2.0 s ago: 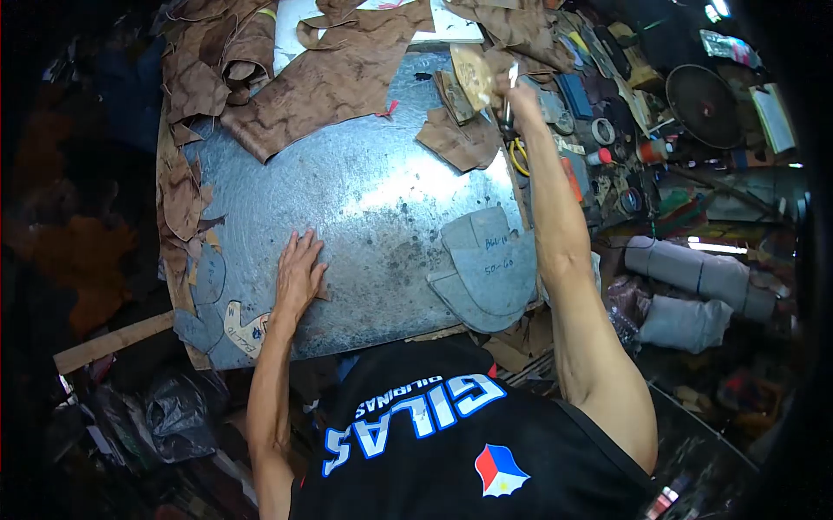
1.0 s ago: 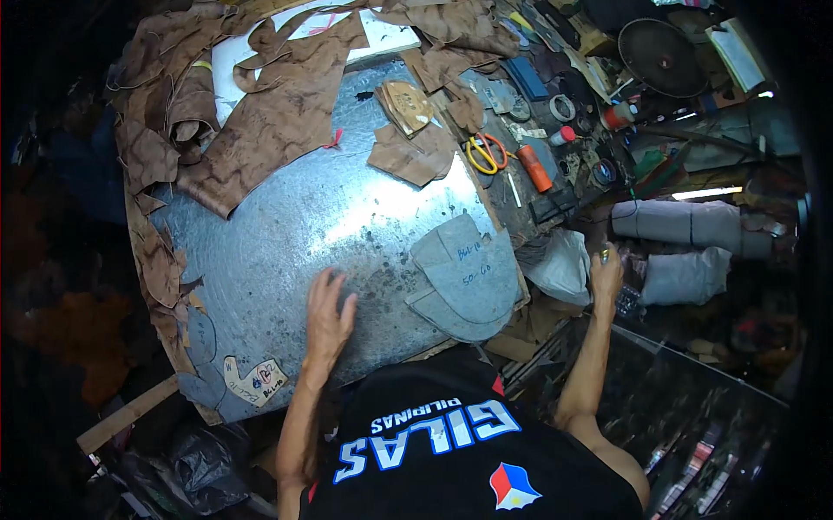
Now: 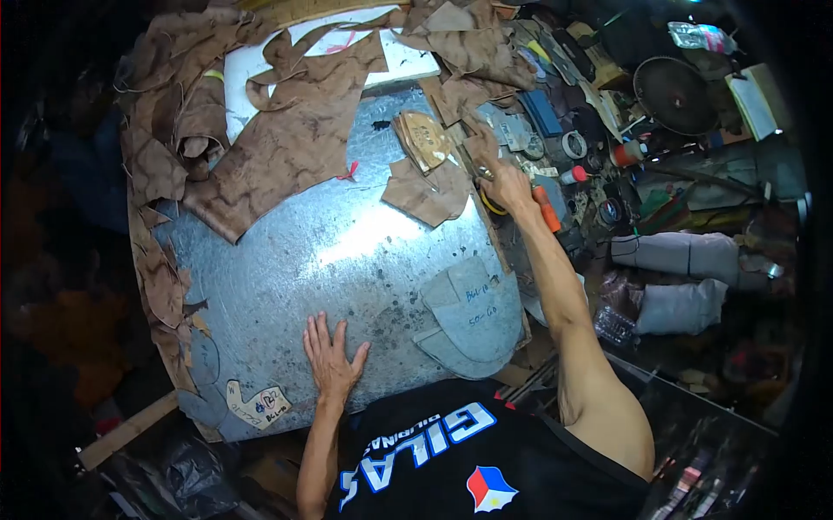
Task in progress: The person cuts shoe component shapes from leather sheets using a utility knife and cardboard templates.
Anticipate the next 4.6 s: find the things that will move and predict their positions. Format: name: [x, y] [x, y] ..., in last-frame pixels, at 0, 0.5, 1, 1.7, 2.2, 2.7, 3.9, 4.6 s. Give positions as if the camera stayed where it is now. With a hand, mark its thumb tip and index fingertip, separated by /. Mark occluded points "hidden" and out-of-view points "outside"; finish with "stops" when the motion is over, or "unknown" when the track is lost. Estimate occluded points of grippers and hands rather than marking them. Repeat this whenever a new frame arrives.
utility knife: [484, 173] [393, 357] [367, 385] [339, 370] [343, 365] [343, 366] [332, 348] [366, 341]
large brown leather sheet: [289, 136] [289, 136] [289, 136] [289, 136] [289, 136] [289, 136] [279, 153] [322, 258]
wide curved leather scrap: [480, 140] [369, 270] [245, 319] hidden hidden hidden hidden hidden
left hand: [364, 344]/[342, 321] [320, 325]/[338, 309] [231, 340]/[224, 318] [285, 353]/[257, 334] [305, 357]/[270, 337] [304, 361]/[267, 341] [207, 197]/[196, 198] [308, 357]/[314, 360]
right hand: [483, 176]/[489, 163] [393, 347]/[377, 338] [364, 382]/[349, 370] [313, 346]/[316, 348] [312, 346]/[316, 346] [309, 348]/[316, 346] [316, 354]/[318, 349] [352, 352]/[350, 324]

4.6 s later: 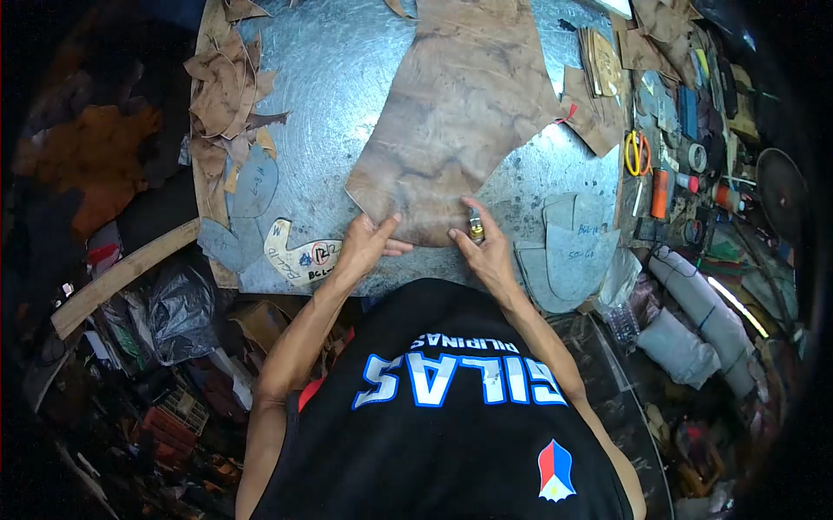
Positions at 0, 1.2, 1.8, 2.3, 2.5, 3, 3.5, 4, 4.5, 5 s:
utility knife: [476, 227] [507, 236] [502, 236] [503, 233] [501, 233] [538, 131] outside outside outside [449, 213]
large brown leather sheet: [456, 117] [503, 68] [478, 93] [465, 101] [468, 94] [464, 89] [453, 90] stops
thin crescent leather strip: outside outside outside outside outside outside outside outside outside [375, 135]
left hand: [400, 219]/[399, 224] [498, 157]/[502, 110] [467, 211]/[459, 192] [455, 225]/[452, 188] [454, 231]/[452, 195] [446, 265]/[448, 227] [370, 208]/[346, 175] [371, 160]/[347, 132] [373, 152]/[354, 122] [314, 106]/[345, 105]
right hand: [455, 233]/[465, 201] [514, 202]/[502, 208] [508, 199]/[499, 201] [507, 199]/[499, 200] [505, 198]/[499, 201] [518, 122]/[514, 127] outside outside outside [413, 172]/[413, 171]

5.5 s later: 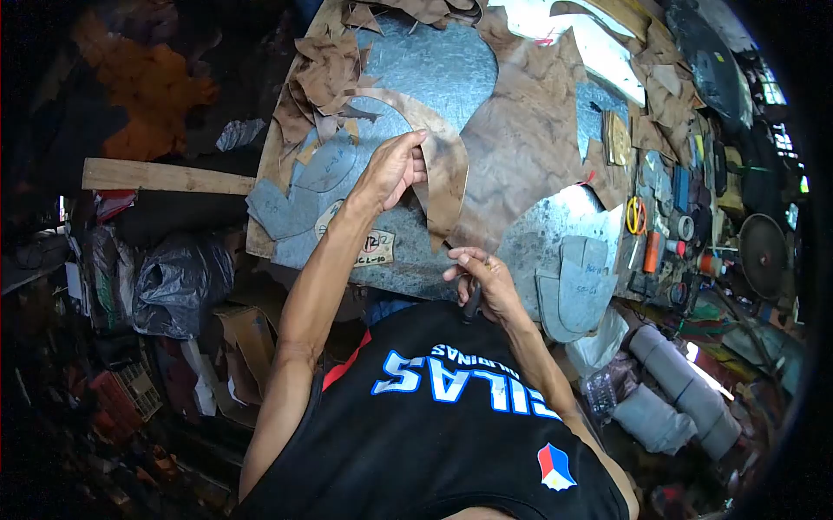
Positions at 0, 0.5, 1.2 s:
utility knife: [471, 296] [537, 324] hidden
thin crescent leather strip: [444, 156] [526, 260] [528, 259]
left hand: [420, 133]/[432, 140] [528, 235]/[528, 223] [510, 286]/[536, 243]
right hand: [463, 256]/[451, 256] [553, 303]/[552, 292] [531, 299]/[540, 281]

